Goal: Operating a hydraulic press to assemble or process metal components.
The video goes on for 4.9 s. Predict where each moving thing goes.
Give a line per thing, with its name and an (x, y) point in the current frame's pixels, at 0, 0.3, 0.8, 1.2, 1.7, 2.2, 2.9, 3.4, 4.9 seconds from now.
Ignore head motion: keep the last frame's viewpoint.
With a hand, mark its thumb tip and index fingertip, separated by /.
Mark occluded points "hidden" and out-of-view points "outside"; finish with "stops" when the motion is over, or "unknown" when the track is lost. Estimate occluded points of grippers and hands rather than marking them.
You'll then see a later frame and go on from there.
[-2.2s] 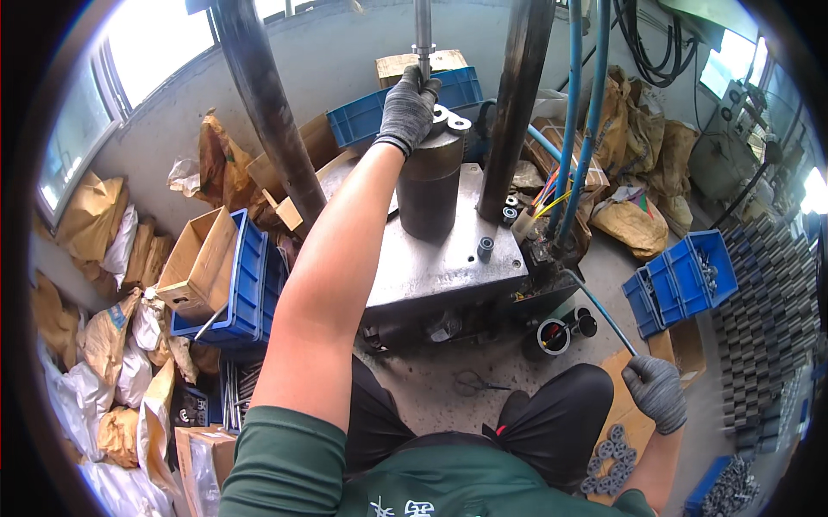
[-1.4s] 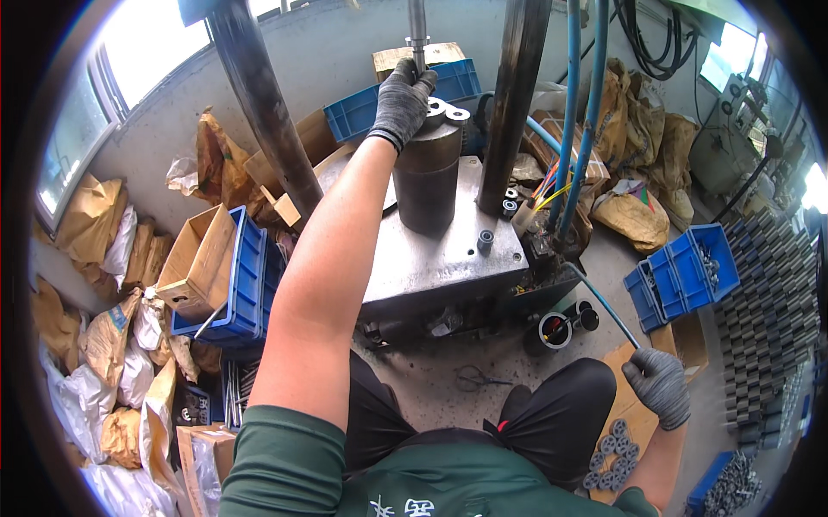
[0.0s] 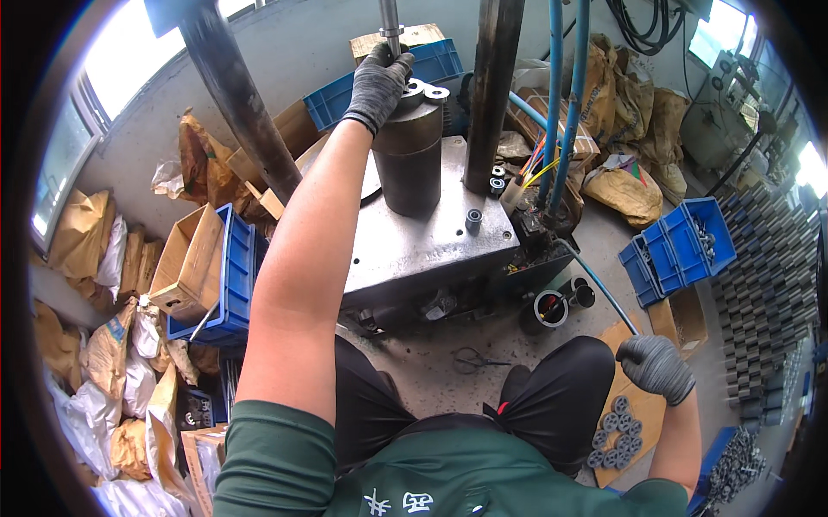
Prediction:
blue press lever with chrome knob: (605, 292) (609, 285) (607, 287) (603, 276) (606, 278) (607, 274) (623, 201) (625, 202) (628, 272)
shiny steel sleeve tube: (389, 18) (389, 20) (392, 31) (392, 32) (391, 33) (392, 34) (391, 28) (389, 16) (395, 1)
left hand: (412, 56)/(409, 52) (411, 52)/(408, 51) (385, 40)/(402, 50) (386, 43)/(405, 55) (386, 43)/(404, 55) (387, 44)/(404, 54) (391, 41)/(392, 41) (381, 44)/(387, 42) (493, 275)/(488, 251)
right hand: (629, 358)/(625, 351) (631, 346)/(628, 339) (628, 356)/(626, 351) (636, 338)/(628, 307) (639, 338)/(629, 327) (647, 319)/(641, 308) (656, 123)/(658, 122) (656, 128)/(658, 128) (486, 303)/(491, 274)

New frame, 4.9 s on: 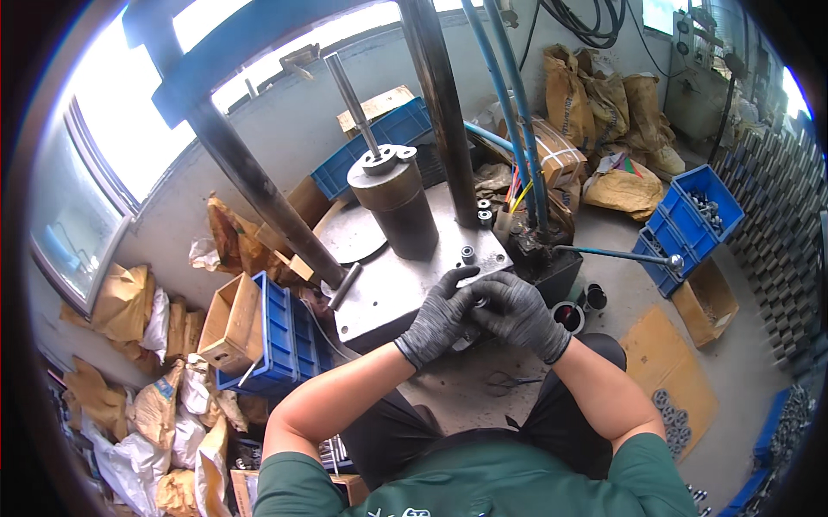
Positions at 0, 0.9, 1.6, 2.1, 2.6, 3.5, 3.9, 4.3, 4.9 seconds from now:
blue press lever with chrome knob: (621, 255) (621, 255) (621, 255) (621, 255) (621, 255) (584, 204) (591, 200) (596, 236) (596, 280)
steel shaft with gear wheel: (378, 155) (377, 151) (375, 152) (365, 134) (376, 127) (378, 126) (387, 120) stops
shiny steel sleeve tube: (347, 93) (346, 88) (341, 91) (282, 108) (306, 77) (309, 70) (355, 49) (351, 56) (355, 57)
left hand: (479, 291)/(476, 273) (362, 115)/(376, 124) (363, 119)/(373, 127) (314, 112)/(337, 118) (336, 91)/(352, 101) (337, 90)/(355, 99) (364, 69)/(378, 85) stops
right hand: (475, 315)/(474, 289) (484, 275)/(486, 265) (404, 156)/(405, 150) (396, 162)/(402, 137) (428, 190)/(424, 185) (578, 127)/(585, 98) (587, 124)/(590, 116) (621, 200)/(619, 185) (630, 333)/(626, 332)

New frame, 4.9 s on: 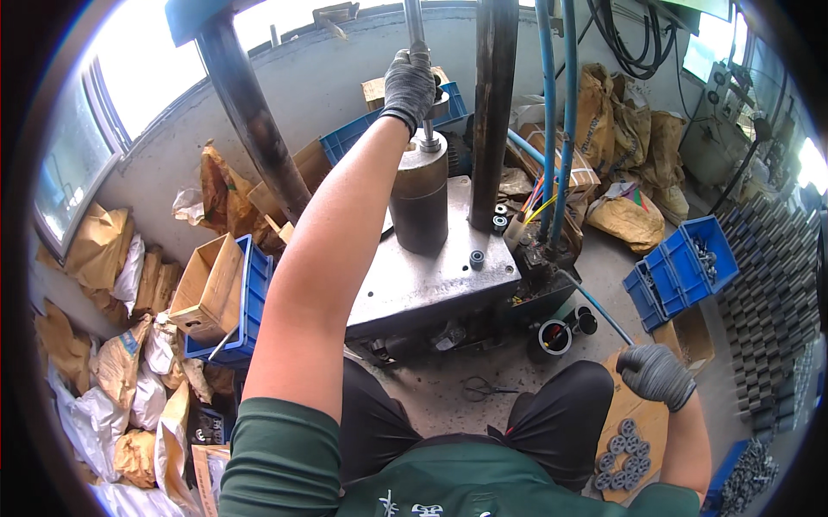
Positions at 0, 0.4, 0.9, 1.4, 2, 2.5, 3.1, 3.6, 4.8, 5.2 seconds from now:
blue press lever with chrome knob: (600, 310) (601, 312) (604, 305) (614, 250) (601, 305) (602, 304) (604, 307) (603, 304) (615, 236) (616, 281)
steel shaft with gear wheel: (427, 98) (428, 101) (428, 102) (428, 104) (428, 103) (428, 103) (428, 103) (427, 102) (427, 105) (425, 227)
shiny steel sleeve tube: (414, 23) (415, 29) (415, 36) (414, 34) (414, 28) (416, 31) (415, 34) (416, 35) (409, 34) (293, 180)
left hand: (420, 41)/(426, 62) (419, 41)/(426, 62) (421, 42)/(427, 63) (420, 42)/(427, 65) (421, 42)/(426, 63) (417, 43)/(427, 64) (419, 43)/(427, 65) (418, 43)/(426, 65) (419, 52)/(424, 70) (345, 205)/(402, 202)
right hand: (627, 370)/(623, 368) (625, 374)/(620, 367) (633, 352)/(625, 337) (658, 190)/(670, 153) (626, 362)/(621, 352) (629, 362)/(622, 355) (628, 366)/(624, 360) (630, 361)/(624, 353) (640, 167)/(652, 170) (657, 199)/(662, 190)

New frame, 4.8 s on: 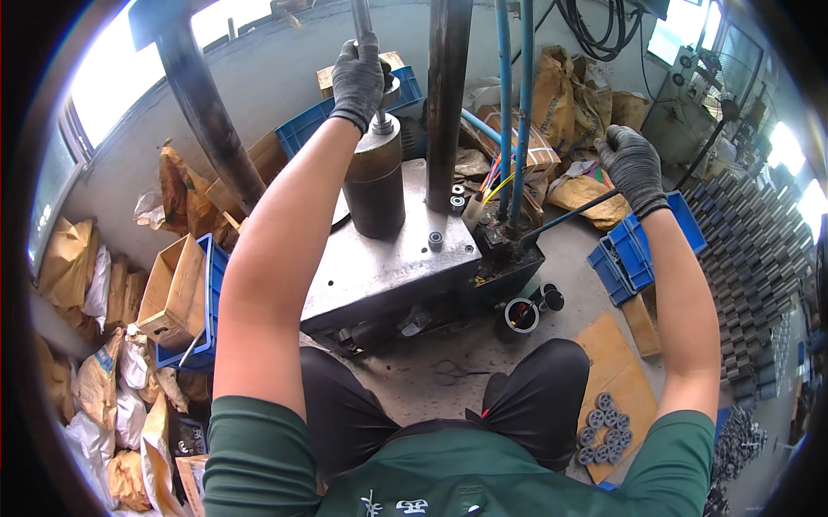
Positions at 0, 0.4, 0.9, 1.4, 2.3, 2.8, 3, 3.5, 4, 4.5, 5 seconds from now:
blue press lever with chrome knob: (576, 211) (579, 257) stops
steel shaft with gear wheel: (379, 88) (377, 208) (407, 305) (424, 347) (632, 417) outside outside outside outside stops
shiny steel sleeve tube: (362, 18) (245, 168) (361, 251) stops
left hand: (371, 36)/(377, 53) (296, 190)/(354, 184) (378, 263)/(399, 273) (407, 293)/(424, 316) (456, 350)/(459, 349) (454, 368)/(460, 365) (452, 370)/(458, 367) (447, 372)/(453, 367) (442, 370)/(446, 364) (454, 380)/(460, 373) (452, 380)/(460, 373)
right hand: (599, 142)/(612, 144) (618, 172)/(623, 163) (548, 304)/(545, 288) (455, 332)/(430, 351) (638, 439)/(639, 417) outside outside outside outside outside outside

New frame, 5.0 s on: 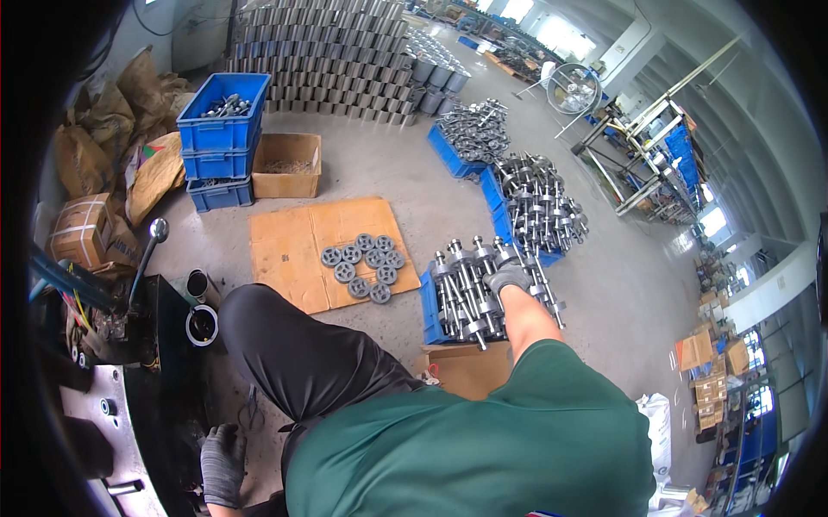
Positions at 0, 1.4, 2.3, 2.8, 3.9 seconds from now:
left hand: (238, 441)/(233, 430) outside outside outside unknown
right hand: (488, 277)/(510, 272) (182, 371)/(183, 361) (178, 386)/(189, 363) (175, 389)/(173, 377) (113, 398)/(104, 391)

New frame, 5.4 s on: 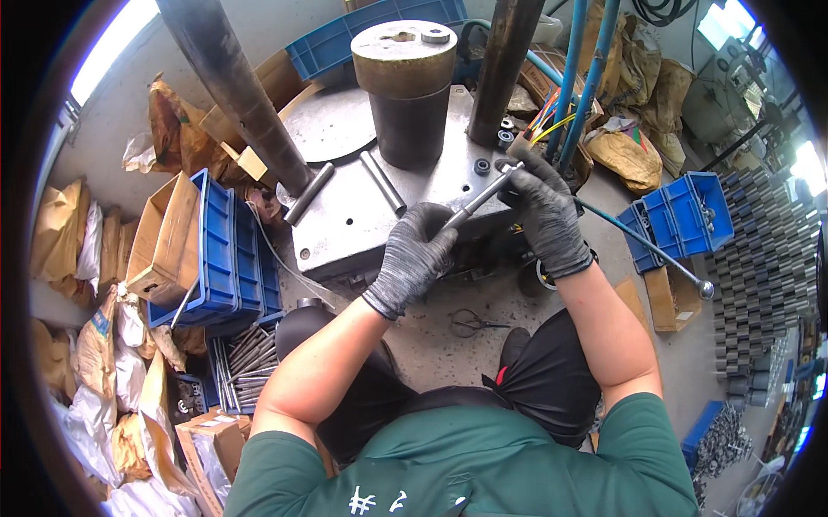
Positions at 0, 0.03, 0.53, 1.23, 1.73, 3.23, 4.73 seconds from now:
plain steel shaft: (476, 203) (476, 202) (479, 219) (617, 387) (607, 445) (597, 427) (590, 380)
grey gear wheel with holes: hidden hidden hidden (593, 423) (593, 423) (581, 422) (579, 407)
left hand: (455, 230)/(451, 220) (454, 230)/(449, 220) (443, 222)/(439, 204) (386, 183)/(378, 174) (377, 177)/(368, 168) (361, 172)/(354, 164) (390, 186)/(383, 179)
right hand: (523, 171)/(516, 152) (521, 173)/(514, 153) (491, 198)/(475, 202) (631, 373)/(623, 379) (619, 447)/(611, 445) (593, 419)/(597, 427) (581, 395)/(580, 396)

